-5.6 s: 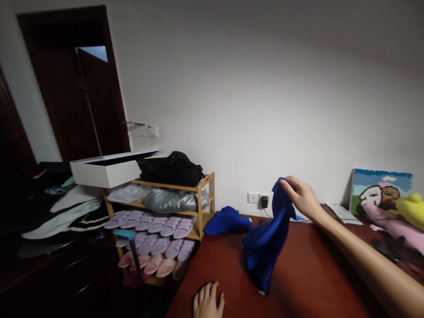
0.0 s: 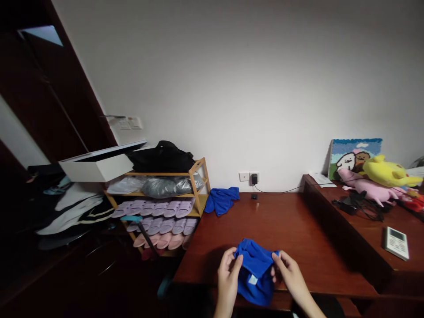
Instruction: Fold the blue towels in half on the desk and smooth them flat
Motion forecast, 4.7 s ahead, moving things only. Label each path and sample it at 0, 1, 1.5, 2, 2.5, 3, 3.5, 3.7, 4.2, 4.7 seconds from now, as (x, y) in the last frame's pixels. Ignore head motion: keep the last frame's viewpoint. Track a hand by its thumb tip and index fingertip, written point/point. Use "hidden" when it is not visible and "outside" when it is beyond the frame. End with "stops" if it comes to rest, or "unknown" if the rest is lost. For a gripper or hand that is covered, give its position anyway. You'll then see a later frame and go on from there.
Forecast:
blue towel: (254, 270) (262, 279) (191, 281) (256, 255) (257, 228) (260, 248) (258, 243) (256, 241) stops
left hand: (240, 254)/(237, 249) (210, 260)/(197, 262) (188, 277)/(177, 273) (197, 216)/(192, 221) (200, 248)/(202, 248) (194, 275)/(204, 268) (201, 249)/(206, 248) (209, 233)/(212, 231) (217, 226)/(216, 218) (219, 226)/(217, 218)
right hand: (273, 253)/(276, 265) (332, 278)/(325, 257) unknown

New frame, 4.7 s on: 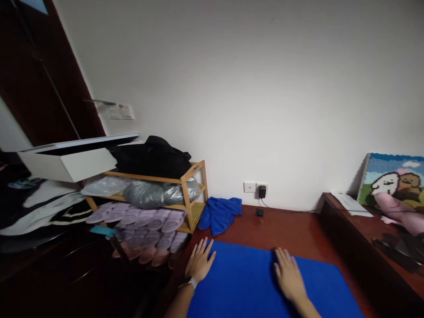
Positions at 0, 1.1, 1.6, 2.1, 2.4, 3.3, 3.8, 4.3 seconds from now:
blue towel: (265, 284) (262, 283) (268, 289) (265, 295) (268, 298) (269, 308) (268, 296) (263, 283)
left hand: (215, 252)/(213, 239) (211, 256)/(210, 243) (211, 254)/(210, 241) (212, 254)/(211, 240) (207, 251)/(207, 242) (204, 304)/(207, 280) (203, 301)/(208, 280) outside
right hand: (275, 263)/(275, 250) (330, 272)/(330, 263) (238, 263)/(242, 249) (334, 277)/(337, 264) (333, 275)/(335, 263) outside/(318, 300) (349, 289)/(343, 276) (338, 275)/(335, 263)

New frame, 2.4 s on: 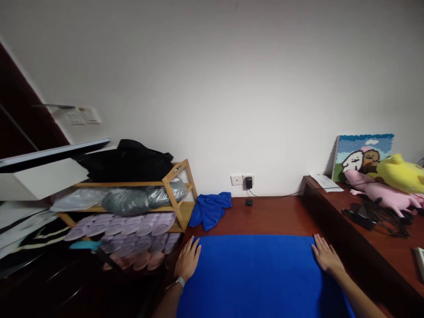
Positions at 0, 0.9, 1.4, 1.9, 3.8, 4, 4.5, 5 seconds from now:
blue towel: (258, 276) (259, 283) (258, 274) (253, 264) (215, 270) (217, 271) (201, 276) (210, 298)
left hand: (199, 246)/(199, 238) (200, 293)/(201, 272) (198, 291)/(202, 271) (267, 299)/(274, 292) unknown
right hand: (313, 245)/(315, 235) (302, 289)/(300, 268) (324, 254)/(321, 245) (316, 245)/(315, 235) (193, 248)/(187, 244) (194, 247)/(190, 246) (197, 241)/(193, 237) (258, 249)/(253, 240)

